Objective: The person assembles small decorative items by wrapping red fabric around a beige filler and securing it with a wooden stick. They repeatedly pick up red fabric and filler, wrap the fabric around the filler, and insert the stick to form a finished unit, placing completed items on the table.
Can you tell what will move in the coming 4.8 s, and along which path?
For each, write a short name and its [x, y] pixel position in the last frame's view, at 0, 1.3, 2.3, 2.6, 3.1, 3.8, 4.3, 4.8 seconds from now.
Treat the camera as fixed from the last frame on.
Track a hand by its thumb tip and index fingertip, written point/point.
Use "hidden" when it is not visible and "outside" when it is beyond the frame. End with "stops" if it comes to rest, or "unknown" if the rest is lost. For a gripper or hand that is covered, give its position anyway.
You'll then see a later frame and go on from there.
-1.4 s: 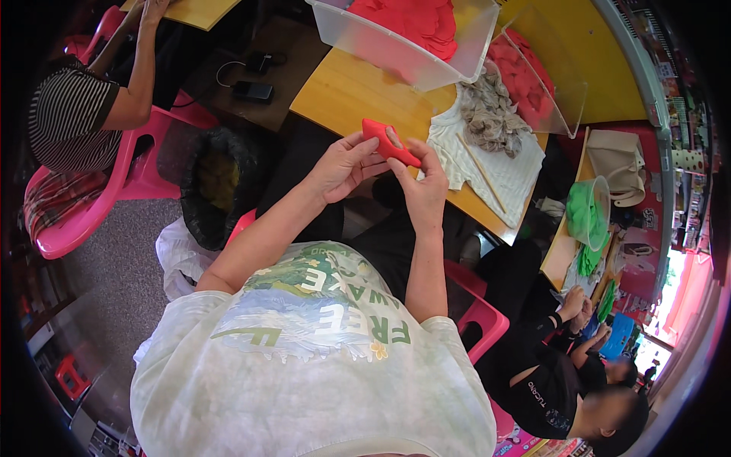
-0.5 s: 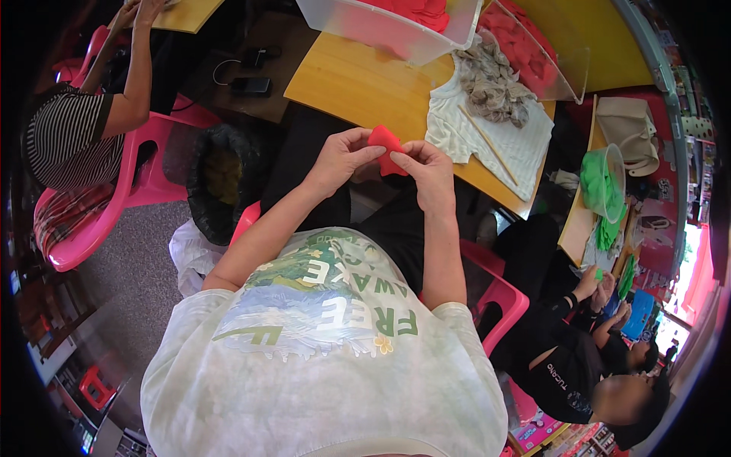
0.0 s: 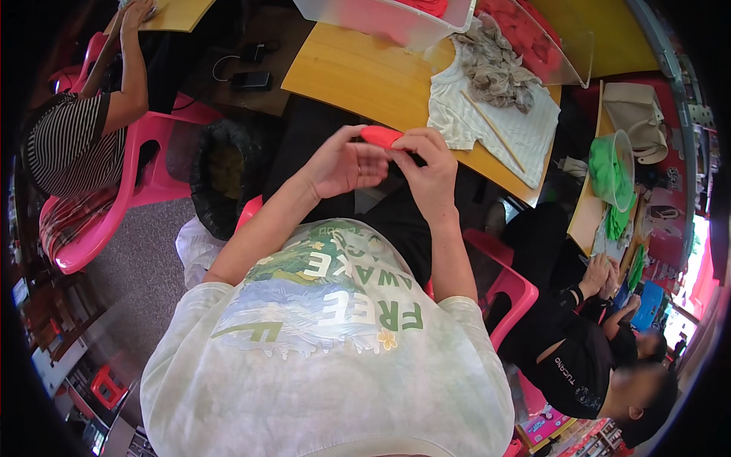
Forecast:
stuffed red fabric piece: [383, 137] [387, 143] [385, 160] [456, 128] [566, 12] hidden hidden hidden
flat red fabric piece: hidden hidden hidden hidden hidden hidden outside [364, 128]
left hand: [369, 128]/[388, 149] [385, 144]/[388, 137] [374, 136]/[379, 134] [326, 130]/[329, 125] [322, 135]/[325, 130] [491, 186]/[515, 139] [293, 95]/[298, 83] [340, 110]/[343, 99]
right hand: [395, 152]/[399, 145] [402, 147]/[402, 147] [391, 153]/[391, 148] [463, 121]/[463, 118] [562, 7]/[567, 11] outside outside [386, 89]/[381, 82]

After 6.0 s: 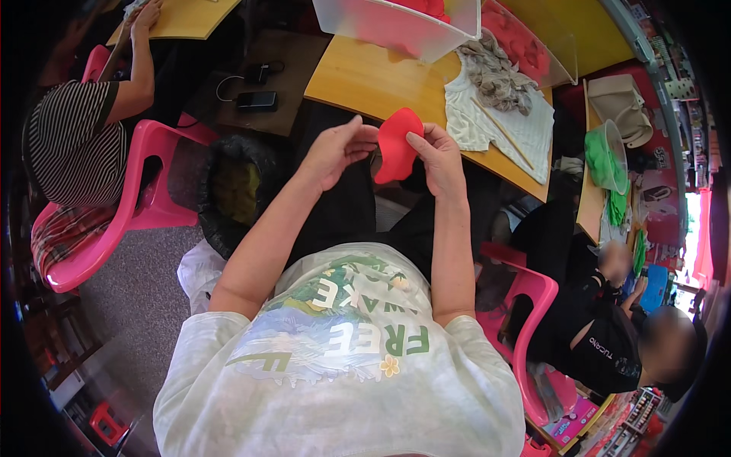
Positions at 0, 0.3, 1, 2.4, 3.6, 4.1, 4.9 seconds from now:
flat red fabric piece: [397, 145] [393, 152] [369, 149] [366, 139] [345, 130] [347, 130] [377, 143]
left hand: [365, 123]/[378, 131] [377, 141]/[378, 144] [373, 130]/[369, 140] [371, 124]/[375, 121] [349, 122]/[346, 118] [349, 125]/[345, 117] [374, 138]/[372, 130]
right hand: [411, 134]/[411, 128] [404, 139]/[406, 134] [380, 140]/[378, 138] [391, 138]/[394, 133] [353, 135]/[351, 133] [357, 133]/[351, 131] [385, 126]/[383, 127]

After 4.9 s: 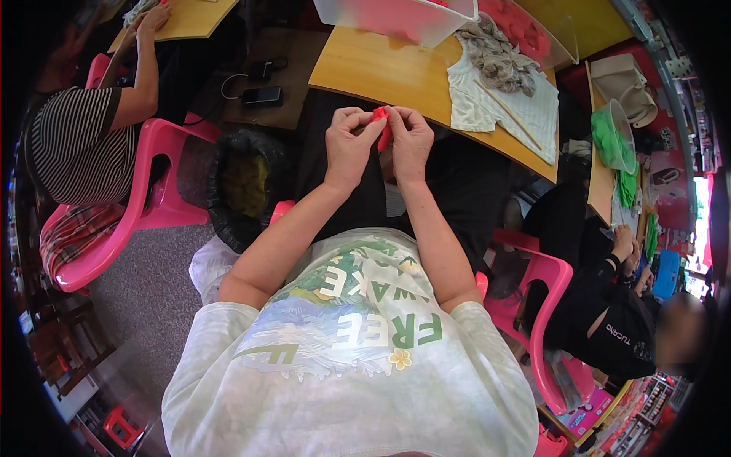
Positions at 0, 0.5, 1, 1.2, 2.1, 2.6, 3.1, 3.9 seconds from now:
flat red fabric piece: [383, 127] [389, 140] [387, 137] [387, 142] [387, 117] [385, 109] [381, 116] [379, 119]
left hand: [379, 122]/[377, 115] [383, 127]/[390, 133] [376, 114]/[386, 120] [382, 118]/[389, 124] [383, 118]/[377, 117] [384, 117]/[373, 117] [383, 119]/[387, 106] [380, 119]/[387, 107]
right hand: [390, 111]/[388, 112] [390, 117]/[383, 127] [404, 118]/[399, 117] [399, 125]/[401, 124] [392, 123]/[387, 127] [381, 125]/[375, 128] [378, 128]/[373, 132] [359, 139]/[360, 142]

